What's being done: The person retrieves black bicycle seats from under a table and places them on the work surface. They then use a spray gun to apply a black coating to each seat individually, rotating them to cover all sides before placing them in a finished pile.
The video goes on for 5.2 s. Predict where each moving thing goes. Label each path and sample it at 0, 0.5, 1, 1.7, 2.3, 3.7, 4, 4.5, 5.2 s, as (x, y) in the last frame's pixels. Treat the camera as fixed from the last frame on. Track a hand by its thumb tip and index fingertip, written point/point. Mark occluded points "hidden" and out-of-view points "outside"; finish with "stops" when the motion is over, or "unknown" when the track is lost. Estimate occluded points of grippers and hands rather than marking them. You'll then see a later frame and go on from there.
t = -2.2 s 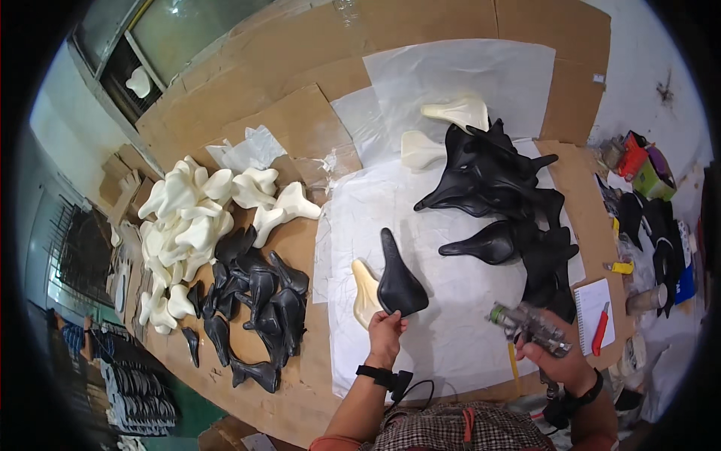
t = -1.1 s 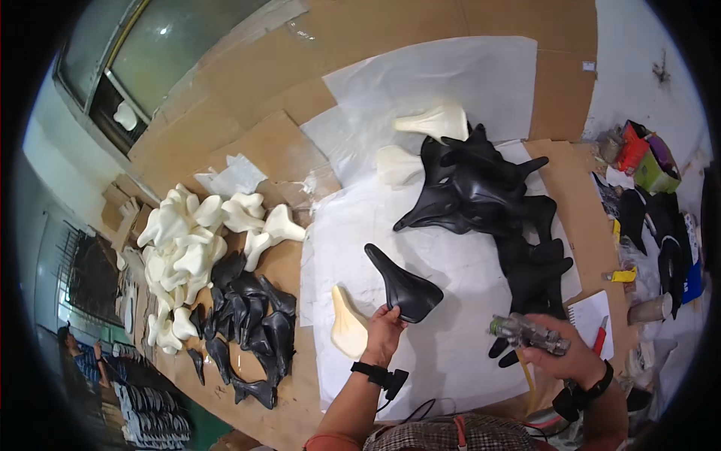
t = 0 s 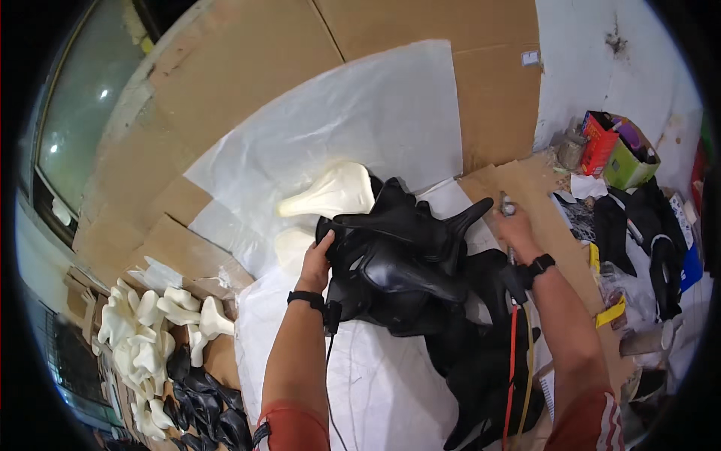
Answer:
metal spray gun: (507, 206) (497, 241) (481, 286) (507, 291) outside outside outside outside outside
black bicycle seat cover: hidden hidden hidden (322, 277) (246, 424) (247, 443) outside hidden hidden
black bicycle seat cover: hidden hidden hidden (357, 439) (357, 439) (357, 439) (354, 435) (310, 427) hidden
cream foam seat pad: (336, 193) (356, 208) (318, 349) stops
pile of black seat covers: (403, 271) (422, 301) (468, 373) stops
left hand: (330, 233)/(338, 233) (384, 285)/(385, 280) (354, 245)/(355, 233) (303, 258)/(303, 259) (233, 434)/(217, 419) outside/(241, 443) outside/(345, 450) (301, 449)/(301, 444) (315, 397)/(316, 396)
right hand: (496, 212)/(505, 206) (443, 257)/(451, 239) (475, 301)/(479, 275) (503, 309)/(506, 284) outside unknown

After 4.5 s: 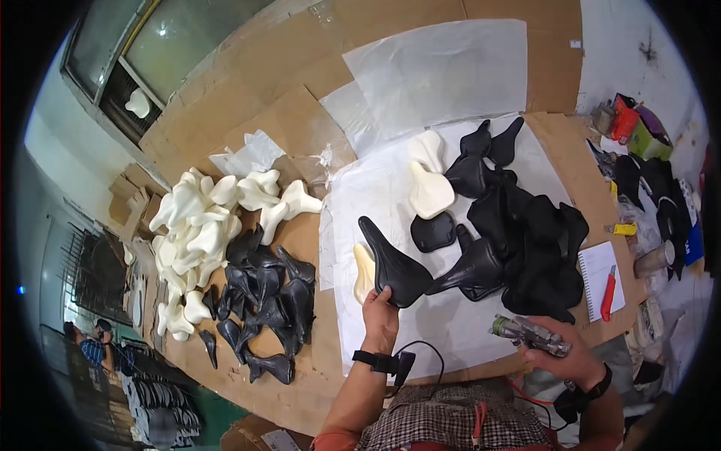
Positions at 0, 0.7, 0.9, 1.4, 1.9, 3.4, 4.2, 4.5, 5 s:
metal spray gun: (532, 335) (544, 295) (544, 287) (528, 304) (546, 309) (548, 319) (534, 327) (535, 307) (560, 282)
black bicycle seat cover: (433, 230) (433, 230) (426, 231) (400, 248) (280, 282) hidden hidden hidden hidden
black bicycle seat cover: hidden hidden hidden hidden hidden (479, 261) (414, 264) (407, 278) hidden
yellowish foam seat pad: (364, 276) (364, 276) (364, 276) (364, 276) (364, 276) (315, 272) stops
left hand: (387, 287)/(388, 282) (404, 245)/(402, 249) (457, 224)/(437, 223) (387, 270)/(386, 274) (324, 295)/(331, 290) (302, 301)/(304, 295) (397, 275)/(392, 268) (384, 289)/(379, 282) (407, 219)/(406, 219)
right hand: (528, 357)/(526, 322) (540, 314)/(543, 285) (539, 309)/(540, 280) (526, 324)/(521, 295) (539, 331)/(540, 299) (543, 344)/(544, 307) (531, 349)/(529, 316) (530, 331)/(530, 294) (555, 299)/(555, 276)

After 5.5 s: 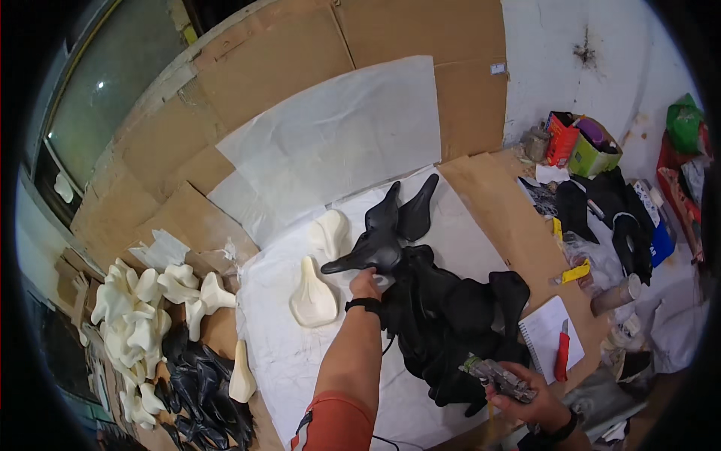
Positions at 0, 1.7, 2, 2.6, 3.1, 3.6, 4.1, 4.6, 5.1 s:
metal spray gun: (499, 379) (504, 441) outside outside (502, 426) (495, 427) (441, 440) (488, 431) (467, 438)
black bicycle seat cover: hidden (400, 306) (410, 289) (315, 352) (193, 382) hidden hidden hidden hidden
black bicycle seat cover: hidden hidden hidden hidden (412, 361) (379, 343) (294, 401) hidden hidden
black bicycle seat cover: hidden hidden hidden hidden hidden (421, 348) (421, 348) (421, 348) (330, 379)
left hand: (371, 266)/(370, 265) (337, 332)/(337, 328) (399, 293)/(392, 291) (311, 357)/(309, 360) (275, 358)/(280, 355) (363, 338)/(361, 337) (309, 394)/(306, 394) (398, 364)/(403, 367) (325, 355)/(322, 352)
right hand: (494, 401)/(495, 368) outside/(502, 430) outside/(500, 441) outside/(471, 437) (493, 450)/(498, 415) outside/(491, 415) outside/(434, 429) outside/(483, 420) outside/(463, 426)

